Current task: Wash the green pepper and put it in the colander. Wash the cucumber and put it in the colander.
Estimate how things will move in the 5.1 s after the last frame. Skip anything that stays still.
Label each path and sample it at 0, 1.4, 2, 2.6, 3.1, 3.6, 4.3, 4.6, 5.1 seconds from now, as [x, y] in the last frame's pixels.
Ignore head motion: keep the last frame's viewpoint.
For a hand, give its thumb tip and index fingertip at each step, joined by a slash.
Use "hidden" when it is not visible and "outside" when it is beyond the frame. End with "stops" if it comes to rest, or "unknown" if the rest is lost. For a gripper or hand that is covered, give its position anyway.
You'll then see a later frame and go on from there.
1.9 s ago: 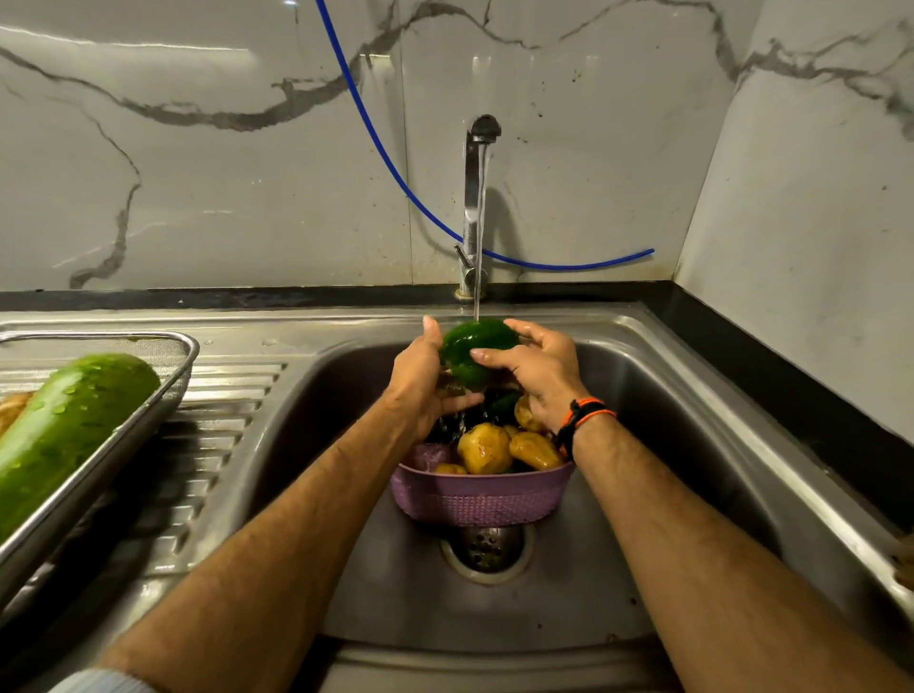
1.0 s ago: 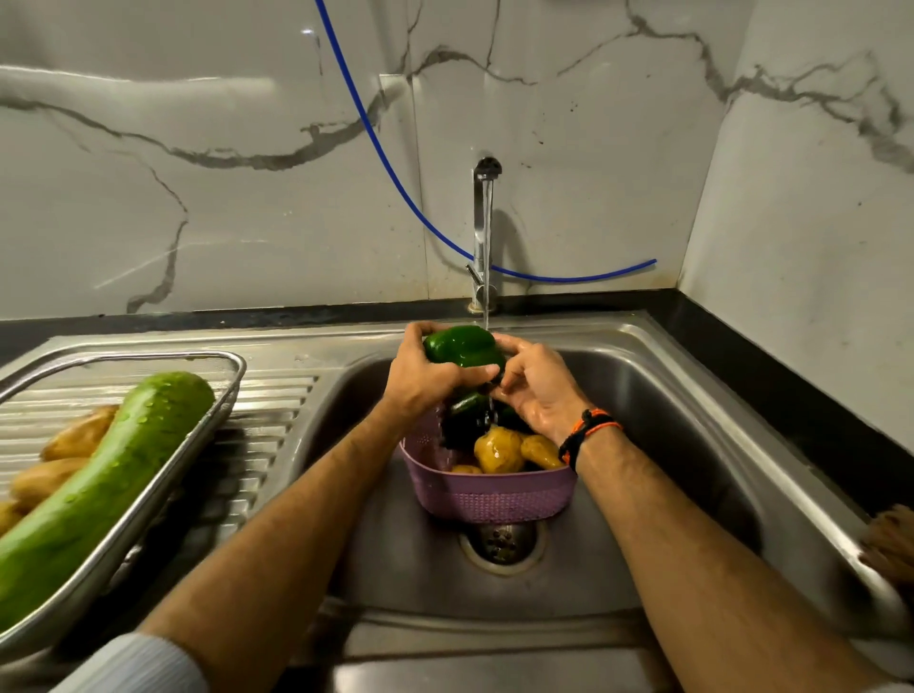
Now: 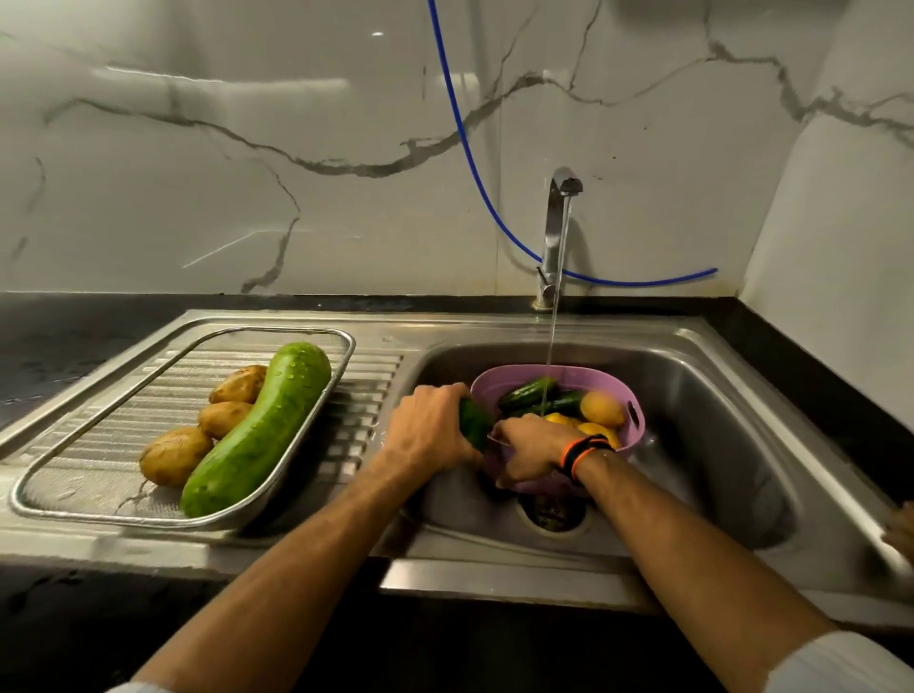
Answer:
green bell pepper: [471, 421] [249, 346] stops
potato with a cut end: [560, 424] [560, 424] [560, 424] [560, 424] [543, 433] [553, 386] [551, 359] [542, 351] [542, 346]
left hand: [489, 455]/[473, 401] [238, 382]/[213, 326] [365, 336]/[345, 296] [531, 425]/[511, 391] [527, 423]/[512, 393] [527, 421]/[511, 393] [554, 358]/[554, 359] [551, 366]/[547, 348] [551, 370]/[555, 343]
right hand: [494, 482]/[500, 446] [265, 381]/[296, 352] [405, 352]/[418, 317] [570, 421]/[575, 397] [541, 434]/[552, 405] [542, 401]/[559, 375] [561, 326]/[549, 330] stops

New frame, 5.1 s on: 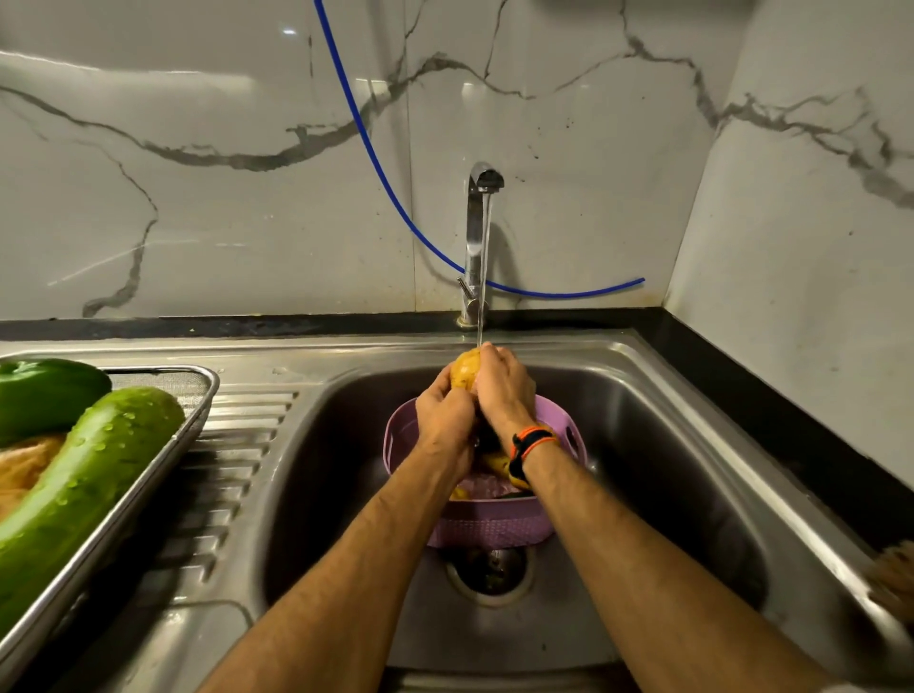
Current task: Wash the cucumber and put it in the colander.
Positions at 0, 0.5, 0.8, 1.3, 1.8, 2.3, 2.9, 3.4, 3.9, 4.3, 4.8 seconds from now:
left hand: [480, 400]/[483, 367] [476, 394]/[478, 358] [484, 401]/[485, 365] [477, 386]/[478, 355] [491, 379]/[466, 356] [502, 388]/[472, 369] [476, 383]/[460, 351] [471, 380]/[466, 347] [474, 374]/[465, 351] [473, 380]/[466, 351] [473, 359]/[471, 364]
right hand: [492, 343]/[480, 351] [459, 329]/[453, 349] [469, 334]/[463, 353] [470, 328]/[456, 347] [481, 332]/[478, 354] [494, 343]/[484, 355] [477, 339]/[458, 341] [475, 331]/[461, 340] [484, 339]/[466, 335] stops

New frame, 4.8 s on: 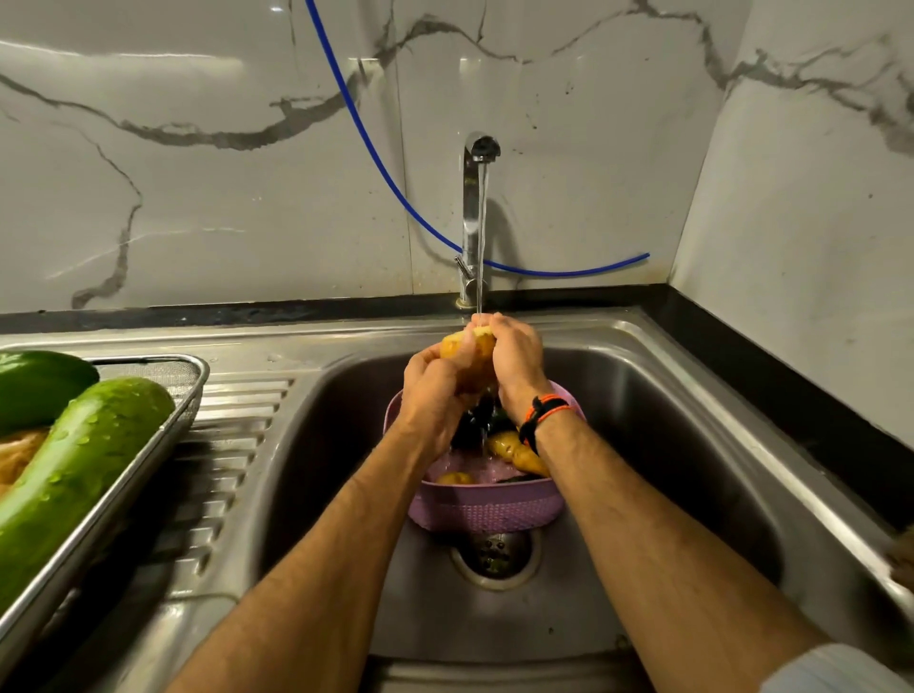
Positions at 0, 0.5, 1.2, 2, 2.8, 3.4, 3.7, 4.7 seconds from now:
potato with a cut end: [467, 351] [458, 343] [451, 342] [468, 348] [454, 345] [457, 340] [468, 347] [471, 350]
left hand: [472, 340]/[471, 346] [481, 361]/[459, 338] [466, 365]/[454, 332] [477, 359]/[474, 337] [475, 362]/[459, 332] [470, 356]/[458, 328] [470, 361]/[469, 328] [470, 347]/[470, 343]

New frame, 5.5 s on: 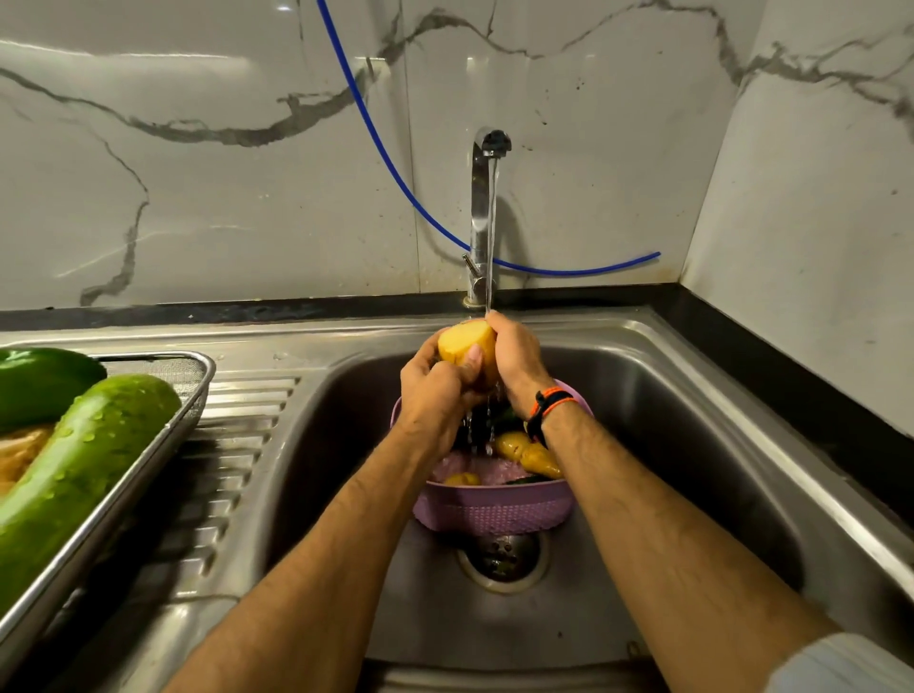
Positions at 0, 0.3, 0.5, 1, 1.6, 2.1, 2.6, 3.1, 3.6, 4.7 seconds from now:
left hand: [476, 357]/[467, 333] [476, 365]/[476, 337] [474, 347]/[473, 331] [486, 366]/[485, 329] [482, 361]/[464, 336] [512, 368]/[463, 338] [514, 375]/[473, 339] [482, 368]/[462, 327] [480, 359]/[465, 332] [486, 366]/[464, 330]
right hand: [483, 309]/[470, 327] [476, 306]/[465, 322] [494, 303]/[471, 309] [515, 312]/[491, 333] [496, 308]/[475, 314] [490, 298]/[473, 316] [497, 313]/[482, 311] [467, 345]/[477, 318] [458, 342]/[475, 327] [465, 345]/[475, 332]

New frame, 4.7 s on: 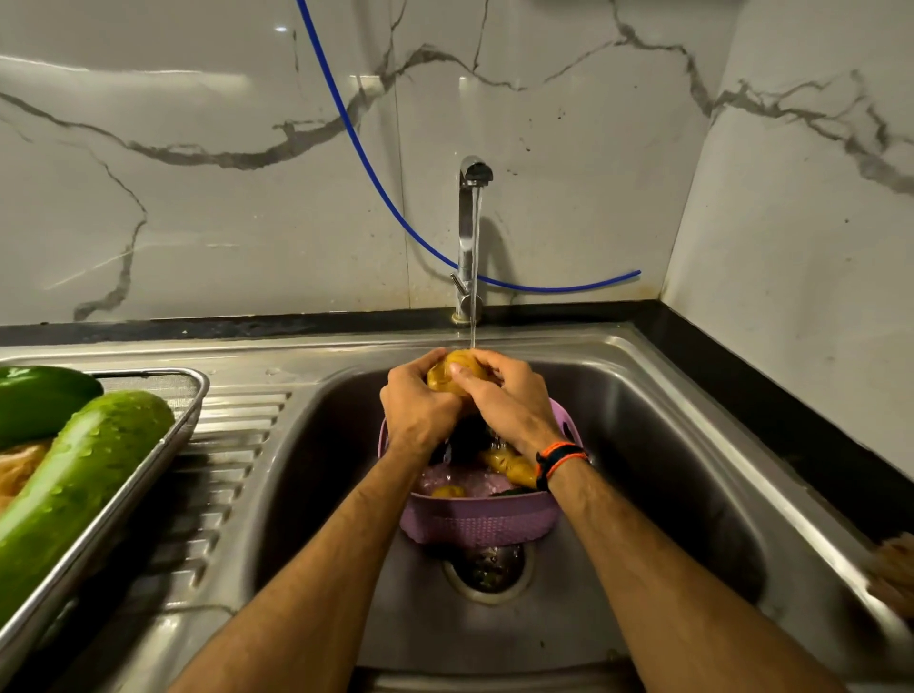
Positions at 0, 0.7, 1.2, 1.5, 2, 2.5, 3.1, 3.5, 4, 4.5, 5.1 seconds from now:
potato with a cut end: [458, 374] [482, 354] hidden hidden hidden hidden hidden hidden [477, 353] [468, 379] [473, 390]
left hand: [472, 381]/[450, 346] [502, 344]/[493, 349] [523, 338]/[506, 324] [513, 319]/[510, 338] [516, 335]/[508, 334] [523, 340]/[501, 327] [517, 315]/[508, 337] [518, 323]/[501, 331] [496, 338]/[461, 322] [408, 351]/[458, 360] [412, 353]/[464, 368]
right hand: [451, 361]/[461, 348] [498, 341]/[459, 353] [509, 353]/[481, 352] [499, 343]/[482, 341] [505, 346]/[476, 341] [509, 349]/[478, 342] [502, 338]/[479, 331] [511, 350]/[479, 342] [490, 336]/[468, 350] [531, 341]/[483, 361] [535, 346]/[485, 374]

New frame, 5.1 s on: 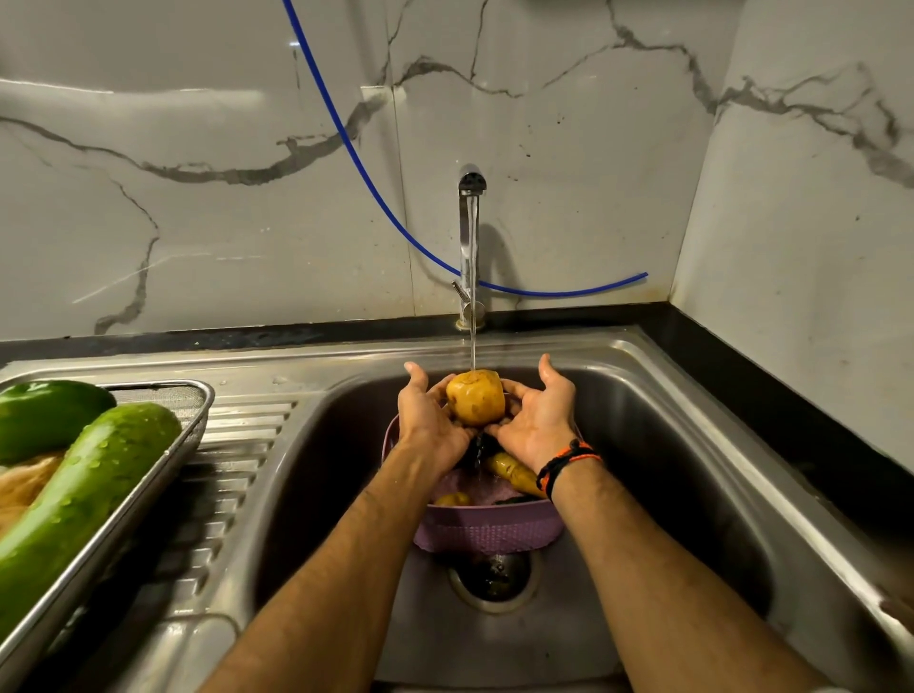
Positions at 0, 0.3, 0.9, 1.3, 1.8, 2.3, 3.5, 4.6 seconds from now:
potato with a cut end: [476, 397] [467, 396] [406, 422] [374, 484] [375, 471] hidden outside outside
left hand: [414, 362]/[467, 376] [429, 350]/[478, 375] [441, 417]/[411, 399] [389, 520]/[382, 468] [398, 508]/[386, 451] [398, 525]/[386, 462] outside outside
right hand: [537, 353]/[488, 381] [526, 347]/[481, 375] [453, 370]/[427, 406] [418, 486]/[418, 493] [416, 490]/[419, 494] [415, 490]/[420, 494] outside outside

